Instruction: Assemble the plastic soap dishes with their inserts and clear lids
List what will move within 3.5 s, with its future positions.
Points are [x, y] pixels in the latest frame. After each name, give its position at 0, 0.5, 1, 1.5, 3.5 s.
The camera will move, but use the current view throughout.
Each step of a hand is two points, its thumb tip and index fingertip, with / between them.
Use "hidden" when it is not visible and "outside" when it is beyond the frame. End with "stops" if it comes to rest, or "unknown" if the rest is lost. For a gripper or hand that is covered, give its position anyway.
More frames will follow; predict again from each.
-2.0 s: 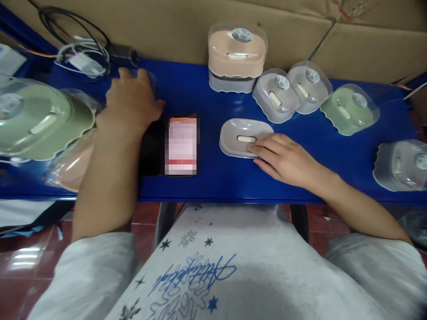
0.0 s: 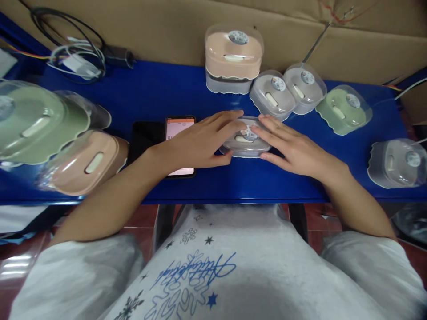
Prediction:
gray soap dish: [245, 142] [246, 141] [229, 117] [225, 111] [151, 79]
clear lid with sticker: [246, 133] [247, 133] [231, 109] [226, 104] [150, 72]
gray soap dish: [273, 96] [273, 96] [271, 97] [274, 105] [271, 104]
gray soap dish: [398, 163] [398, 163] [398, 163] [398, 163] [380, 83]
left hand: [230, 152]/[249, 128] [239, 155]/[248, 126] [221, 131]/[229, 104] [223, 124]/[226, 96] [224, 93]/[210, 40]
right hand: [262, 161]/[251, 127] [262, 159]/[252, 125] [273, 132]/[277, 95] [277, 132]/[274, 108] [358, 104]/[413, 63]

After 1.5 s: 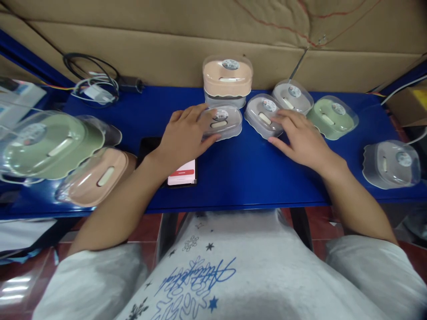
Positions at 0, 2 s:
gray soap dish: [222, 124] [157, 101]
clear lid with sticker: [222, 118] [156, 96]
gray soap dish: [391, 164] [361, 92]
left hand: [220, 135]/[222, 111] [220, 109]/[206, 67]
right hand: [270, 140]/[266, 118] [342, 111]/[385, 74]

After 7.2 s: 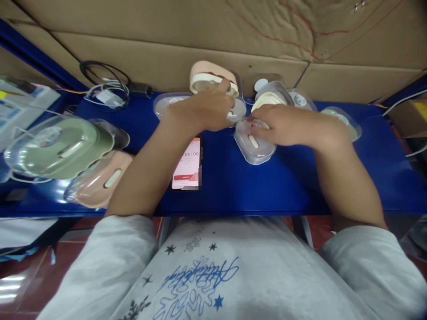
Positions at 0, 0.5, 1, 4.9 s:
gray soap dish: [170, 107] [170, 107] [170, 107] [181, 106]
peach soap dish: [213, 76] [218, 84] stops
gray soap dish: [234, 110] [227, 114] [234, 117] [229, 118]
gray soap dish: [255, 141] [256, 147] [257, 156] [257, 156]
clear lid with sticker: [256, 133] [257, 139] [268, 115] [275, 133]
left hand: [231, 123]/[234, 115] [235, 119]/[243, 103] [233, 119]/[237, 119] [206, 115]/[194, 98]
right hand: [247, 132]/[251, 128] [255, 152]/[244, 130] [262, 144]/[255, 144] [321, 124]/[330, 109]

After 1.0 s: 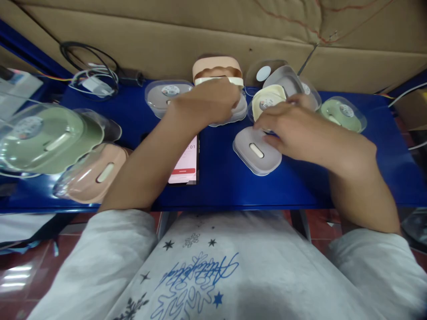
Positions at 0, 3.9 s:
clear lid with sticker: [270, 107] [276, 126]
left hand: [232, 110]/[236, 111] [203, 106]/[191, 87]
right hand: [263, 137]/[255, 138] [325, 117]/[334, 101]

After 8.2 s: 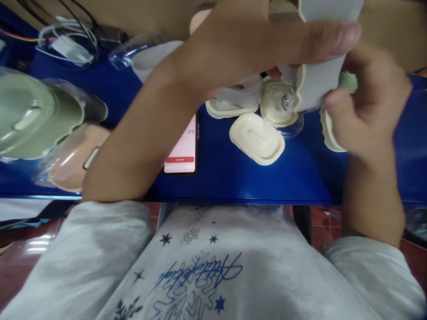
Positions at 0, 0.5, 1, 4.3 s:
gray soap dish: [324, 58] [372, 34] [346, 41] [352, 91]
cream soap dish tray: [301, 62] [291, 63] [283, 63] [282, 90]
green soap dish: [33, 116] [33, 116] [33, 116] [252, 21]
right hand: [342, 81]/[340, 31] [367, 71]/[333, 49] [361, 54]/[352, 51] [295, 64]/[287, 5]

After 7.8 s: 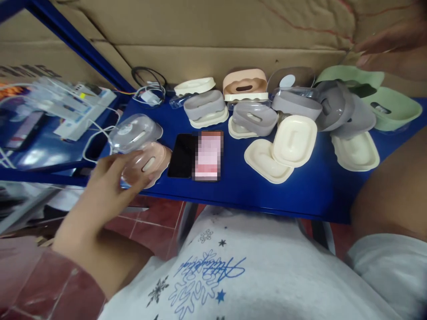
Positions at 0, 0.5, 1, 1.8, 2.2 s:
peach soap dish: [147, 165] [146, 164] [147, 152] [238, 96] [246, 114]
clear lid with sticker: [139, 165] [138, 165] [131, 148] [239, 84] [270, 68]
left hand: [151, 174]/[147, 150] [159, 179]/[137, 152] [154, 177]/[117, 147] [240, 126]/[247, 105] [250, 139]/[254, 117]

